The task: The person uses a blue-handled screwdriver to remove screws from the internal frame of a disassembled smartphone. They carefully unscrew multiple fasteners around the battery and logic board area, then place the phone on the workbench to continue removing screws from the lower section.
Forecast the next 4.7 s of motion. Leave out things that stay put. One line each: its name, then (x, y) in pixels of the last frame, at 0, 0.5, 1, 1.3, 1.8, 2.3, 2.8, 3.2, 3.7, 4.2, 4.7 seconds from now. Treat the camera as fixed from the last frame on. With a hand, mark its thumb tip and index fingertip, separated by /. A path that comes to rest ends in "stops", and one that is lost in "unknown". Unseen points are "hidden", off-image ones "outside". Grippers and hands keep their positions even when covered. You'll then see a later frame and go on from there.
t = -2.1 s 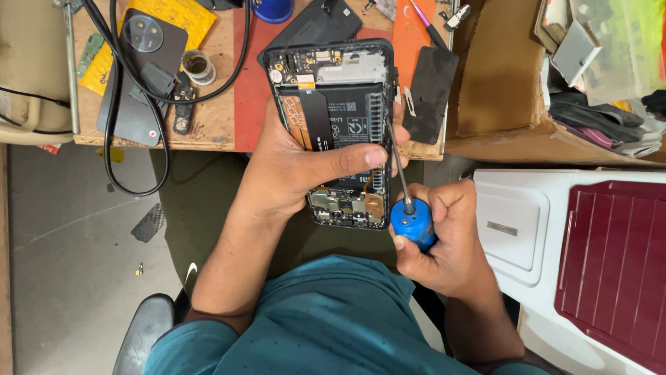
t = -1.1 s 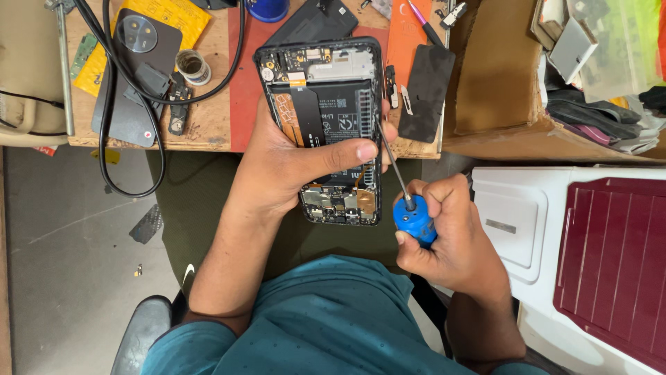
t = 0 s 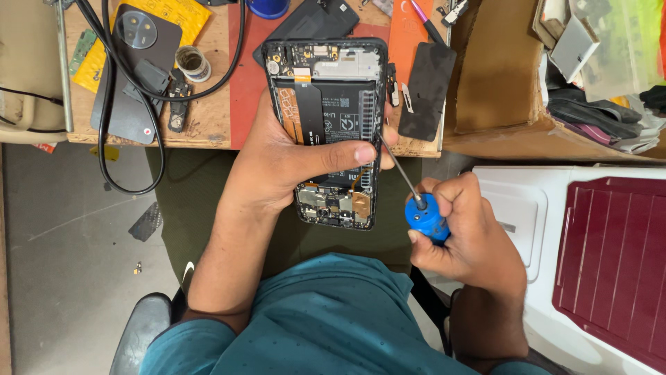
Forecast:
left hand: (372, 155)/(375, 95) (372, 154)/(370, 105) (375, 153)/(373, 106) (374, 156)/(372, 103) (373, 156)/(371, 106) (373, 156)/(369, 103) (375, 157)/(371, 111) (373, 157)/(369, 101) (366, 156)/(368, 103) stops

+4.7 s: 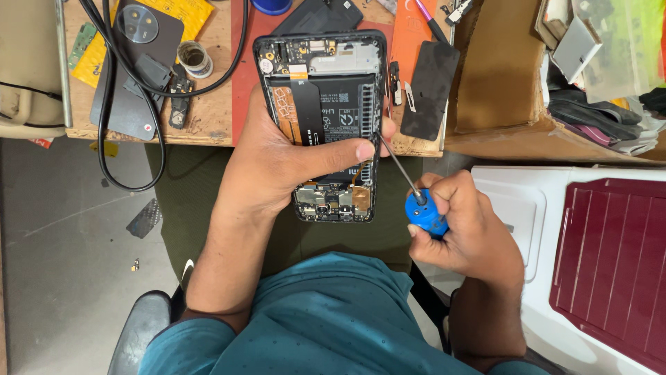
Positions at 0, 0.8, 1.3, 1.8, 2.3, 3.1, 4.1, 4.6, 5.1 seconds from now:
disassembled smartphone: (327, 124) (326, 124) (326, 131) (328, 135) (323, 135) (320, 137) (319, 136) (316, 136) (313, 137)
left hand: (375, 153)/(373, 102) (366, 159)/(370, 98) (363, 166)/(372, 100) (361, 171)/(372, 120) (353, 169)/(356, 80) (341, 176)/(342, 64) (343, 174)/(343, 79) (337, 173)/(336, 58) (334, 175)/(335, 60)
right hand: (406, 223)/(439, 205) (406, 224)/(439, 206) (409, 230)/(442, 210) (415, 231)/(446, 209) (414, 232)/(442, 212) (414, 239)/(435, 215) (411, 231)/(438, 209) stops

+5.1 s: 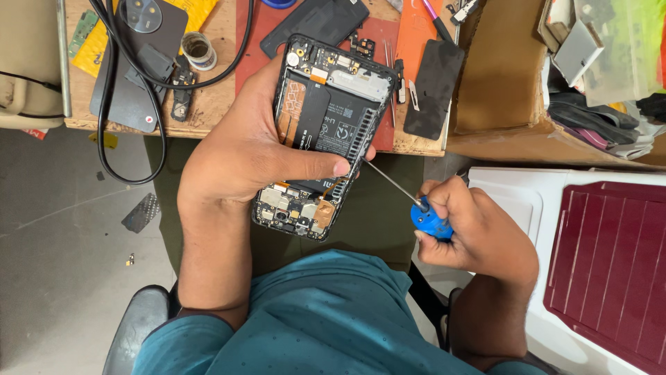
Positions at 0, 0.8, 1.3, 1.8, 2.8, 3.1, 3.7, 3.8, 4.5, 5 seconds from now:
disassembled smartphone: (322, 134) (320, 90) (333, 28) outside outside outside (244, 5) (244, 6) (226, 6) (237, 13)
blue-handled screwdriver: (427, 213) (402, 202) (375, 149) (374, 187) (371, 197) (372, 198) (367, 199) (362, 200) (376, 195) (368, 195)
left hand: (342, 173)/(346, 57) (341, 89)/(340, 47) (350, 75)/(332, 18) (332, 97)/outside (325, 108)/outside (328, 113)/outside (327, 117)/outside (335, 114)/outside (326, 106)/(249, 9) (334, 116)/(286, 37)
right hand: (415, 234)/(440, 212) (388, 210)/(425, 168) (364, 141)/(393, 110) (355, 201)/(365, 153) (358, 217)/(393, 146) (358, 219)/(393, 150) (353, 225)/(381, 153) (351, 225)/(382, 157) (354, 218)/(404, 158) (352, 218)/(393, 157)

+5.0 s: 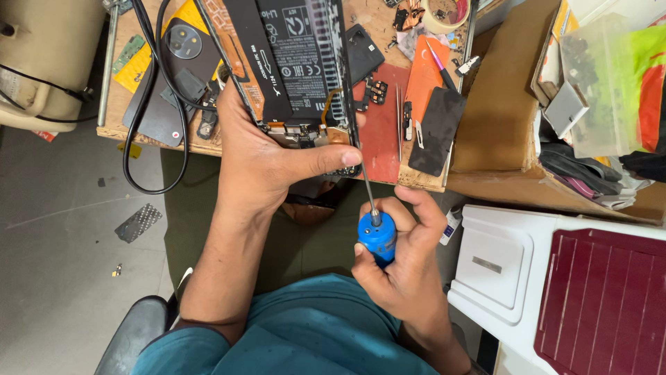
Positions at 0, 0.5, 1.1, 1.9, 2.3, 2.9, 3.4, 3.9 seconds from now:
right hand: (358, 247)/(403, 193) (360, 243)/(405, 196) (358, 243)/(394, 207) (364, 253)/(397, 218) (365, 253)/(398, 217) (363, 245)/(399, 214) (359, 248)/(397, 218) (360, 248)/(393, 219)

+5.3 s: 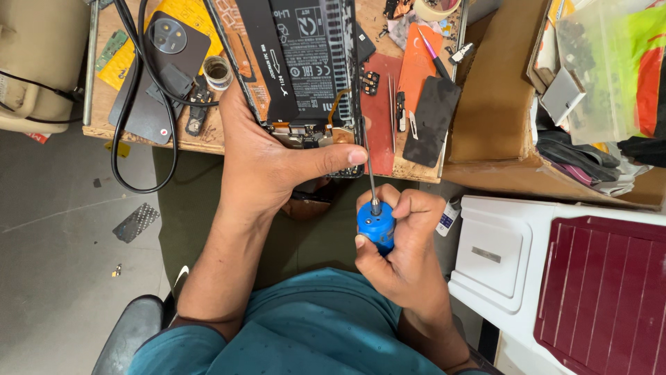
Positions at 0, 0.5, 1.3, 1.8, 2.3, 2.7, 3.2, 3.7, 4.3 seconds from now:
disassembled smartphone: (296, 65) (303, 69) (312, 60) (324, 96) (297, 82) (291, 84) (281, 83) (282, 86) (283, 74)
blue-handled screwdriver: (376, 216) (376, 216) (379, 211) (386, 202) (372, 213) stops
left hand: (362, 153)/(328, 87) (367, 157)/(332, 89) (346, 138)/(319, 71) (355, 129)/(330, 58) (358, 138)/(265, 23) (356, 136)/(251, 20) (350, 131)/(246, 23) (352, 134)/(244, 19) (353, 140)/(234, 4)
right hand: (358, 240)/(396, 210) (356, 239)/(397, 213) (357, 227)/(406, 190) (368, 211)/(400, 153) (356, 227)/(371, 167) (355, 230)/(368, 168) (355, 231)/(365, 168) (352, 226)/(368, 166) (353, 228)/(371, 160)

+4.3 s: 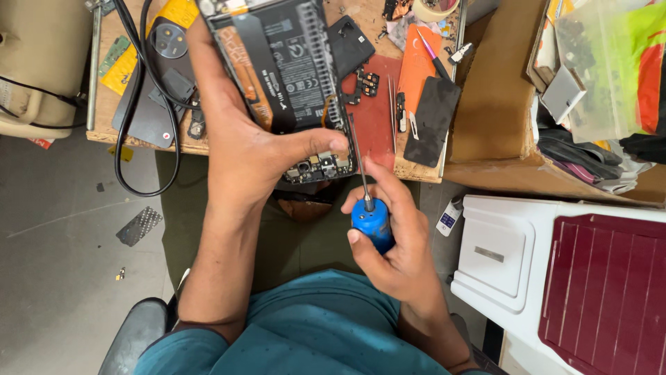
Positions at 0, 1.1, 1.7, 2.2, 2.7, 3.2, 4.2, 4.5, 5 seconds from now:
disassembled smartphone: (279, 75) (367, 73) (307, 47) (275, 45) (268, 38) (259, 34) (251, 36) (244, 33) (242, 33)
blue-handled screwdriver: (369, 213) (404, 194) (377, 215) (364, 215) (365, 212) (360, 211) (352, 218) (360, 213) (357, 213)
left hand: (350, 140)/(229, 5) (381, 156)/(361, 56) (358, 144)/(294, 44) (346, 134)/(261, 24) (336, 130)/(248, 25) (335, 122)/(243, 16) (325, 117)/(232, 16) (324, 114)/(227, 7) (330, 122)/(227, 8)
right hand: (352, 228)/(369, 160) (390, 194)/(407, 139) (361, 230)/(378, 171) (348, 233)/(359, 169) (351, 233)/(359, 159) (348, 233)/(353, 161) (340, 240)/(344, 170) (347, 233)/(354, 163) (343, 234)/(350, 162)

